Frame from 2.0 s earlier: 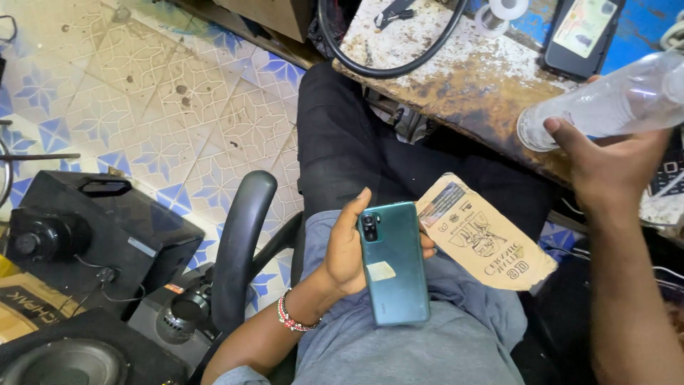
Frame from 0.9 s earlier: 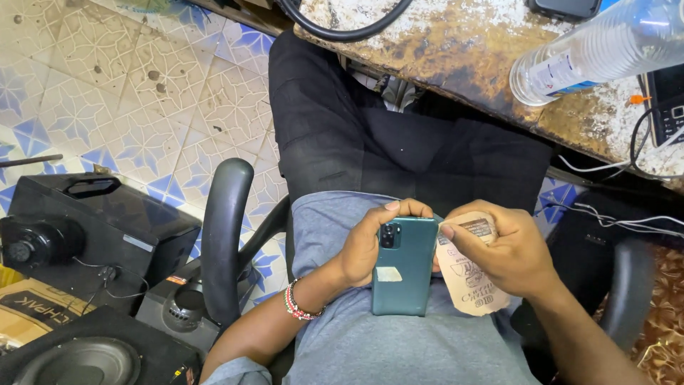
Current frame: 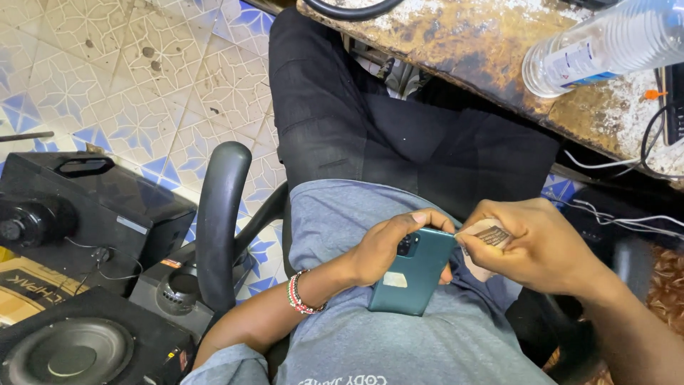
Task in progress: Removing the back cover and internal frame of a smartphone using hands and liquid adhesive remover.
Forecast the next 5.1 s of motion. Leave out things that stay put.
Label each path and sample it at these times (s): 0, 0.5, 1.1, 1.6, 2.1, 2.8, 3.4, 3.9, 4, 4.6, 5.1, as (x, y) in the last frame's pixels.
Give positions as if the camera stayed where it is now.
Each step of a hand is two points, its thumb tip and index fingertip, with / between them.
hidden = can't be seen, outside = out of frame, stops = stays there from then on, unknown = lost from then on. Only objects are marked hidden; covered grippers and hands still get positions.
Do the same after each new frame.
green smartphone: (413, 272) (420, 217) (416, 247) (413, 288) (415, 289) (413, 285) (396, 271) (406, 256) (408, 256) (422, 268) (422, 268)
green phone back cover: (413, 274) (421, 218) (417, 248) (413, 290) (415, 291) (413, 287) (397, 273) (407, 258) (409, 258) (423, 272) (421, 274)
tan printed screen protector card: (486, 246) hidden hidden (527, 322) (528, 313) (510, 288) (448, 26) (441, 11) stops
left hand: (425, 212)/(452, 239) (426, 196)/(445, 184) (428, 191)/(449, 211) (426, 228)/(458, 251) (432, 232)/(459, 255) (431, 229)/(462, 258) (389, 213)/(433, 236) (388, 201)/(431, 210) (390, 204)/(433, 212) (407, 235)/(448, 228) (417, 234)/(458, 236)

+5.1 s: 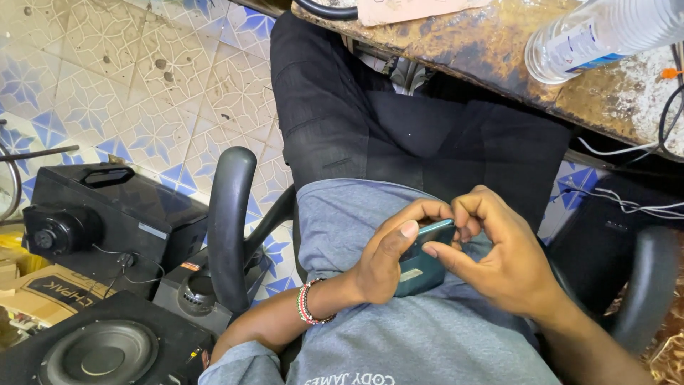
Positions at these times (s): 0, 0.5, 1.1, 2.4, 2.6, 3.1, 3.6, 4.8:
green smartphone: (423, 257) (423, 257) (425, 256) (421, 250) (418, 251) (421, 246) stops
green phone back cover: (422, 263) (422, 263) (424, 263) (420, 264) (421, 259) (428, 254) (438, 255) (435, 254)
left hand: (413, 223)/(458, 224) (412, 218)/(457, 221) (418, 218)/(462, 220) (413, 199)/(452, 216) (410, 201)/(454, 217) (400, 179)/(458, 215) (409, 176)/(462, 199) (414, 171)/(466, 197)
right hand: (428, 248)/(458, 232) (429, 245)/(456, 233) (433, 243)/(457, 233) (436, 247)/(438, 241) (442, 232)/(446, 222) (429, 232)/(434, 209) (431, 210)/(436, 205) (447, 221)/(441, 199)

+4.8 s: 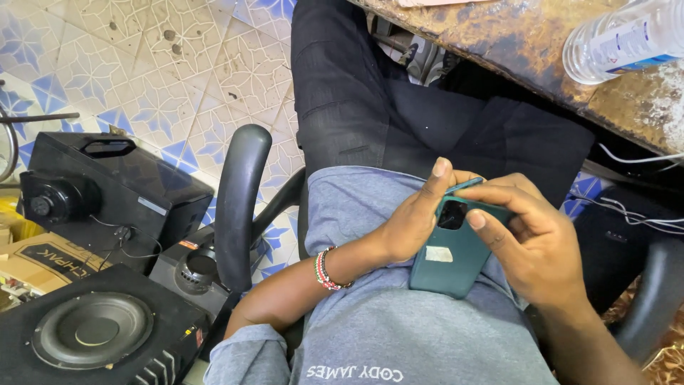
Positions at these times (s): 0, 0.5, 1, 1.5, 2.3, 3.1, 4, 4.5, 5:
green smartphone: (445, 235) (433, 237) (430, 239) (432, 238) (448, 228) stops
green phone back cover: (455, 247) (474, 254) (477, 266) (478, 254) (479, 244) stops
left hand: (443, 160)/(490, 193) (462, 172)/(457, 192) (459, 182)/(465, 194) (457, 182)/(459, 193) (457, 166)/(449, 180) (455, 176)/(445, 186) stops
right hand: (471, 215)/(466, 192) (453, 236)/(460, 210) (459, 231)/(448, 231) (463, 223)/(452, 218) (440, 240)/(461, 219) (458, 218)/(458, 221) (454, 235)/(457, 211) (443, 255)/(457, 217) (455, 230)/(463, 202)

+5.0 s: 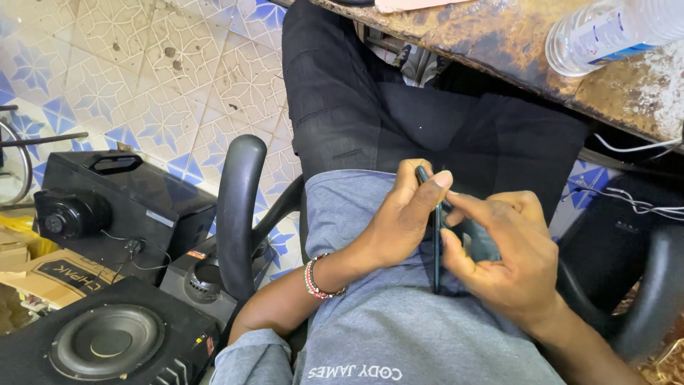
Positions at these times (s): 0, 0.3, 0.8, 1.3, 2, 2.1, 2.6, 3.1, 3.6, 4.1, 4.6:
green smartphone: (436, 228) (439, 230) (439, 230) (434, 223) (427, 230) (424, 228) (411, 226) (417, 215) (413, 208) (409, 184) (410, 149)
green phone back cover: (472, 237) (478, 238) (468, 235) (458, 227) (456, 224) (453, 222) (460, 203) (485, 210) (498, 175) (520, 6) (520, 6)
clear plastic bottle: (616, 30) (616, 30) (616, 30) (616, 30) (616, 30) (616, 30) (616, 30) (616, 30) (616, 30) (616, 30) outside
left hand: (442, 174)/(433, 183) (447, 179)/(434, 186) (445, 178)/(432, 185) (440, 182)/(430, 187) (441, 191)/(441, 189) (435, 185)/(435, 188) (418, 180)/(433, 182) (409, 160)/(463, 163) (397, 149)/(451, 153) (393, 125)/(448, 131) (388, 85)/(454, 98)
right hand: (445, 227)/(451, 199) (443, 235)/(450, 210) (449, 220)/(447, 211) (443, 220)/(446, 218) (446, 217)/(440, 217) (441, 222)/(441, 218) (471, 215)/(469, 213) (513, 184)/(500, 172) (523, 210)/(505, 202) (507, 123)/(502, 98) (594, 35)/outside

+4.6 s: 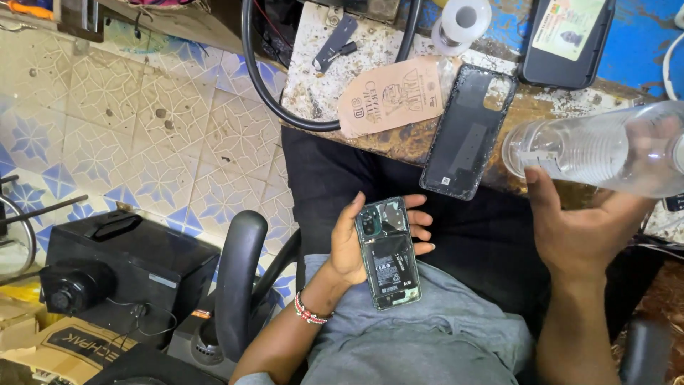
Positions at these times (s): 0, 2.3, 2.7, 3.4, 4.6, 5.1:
green smartphone: (388, 253) (360, 241) (360, 239) (357, 235) stops
clear plastic bottle: (604, 150) (335, 38) stops
left hand: (362, 195)/(424, 200) (328, 186)/(414, 214) (330, 185)/(412, 216) (325, 182)/(414, 208) (328, 179)/(410, 205) (330, 175)/(412, 203)
right hand: (538, 169)/(650, 131) (426, 382)/outside outside outside/(341, 355) (463, 65)/(477, 40) (479, 93)/(490, 80)

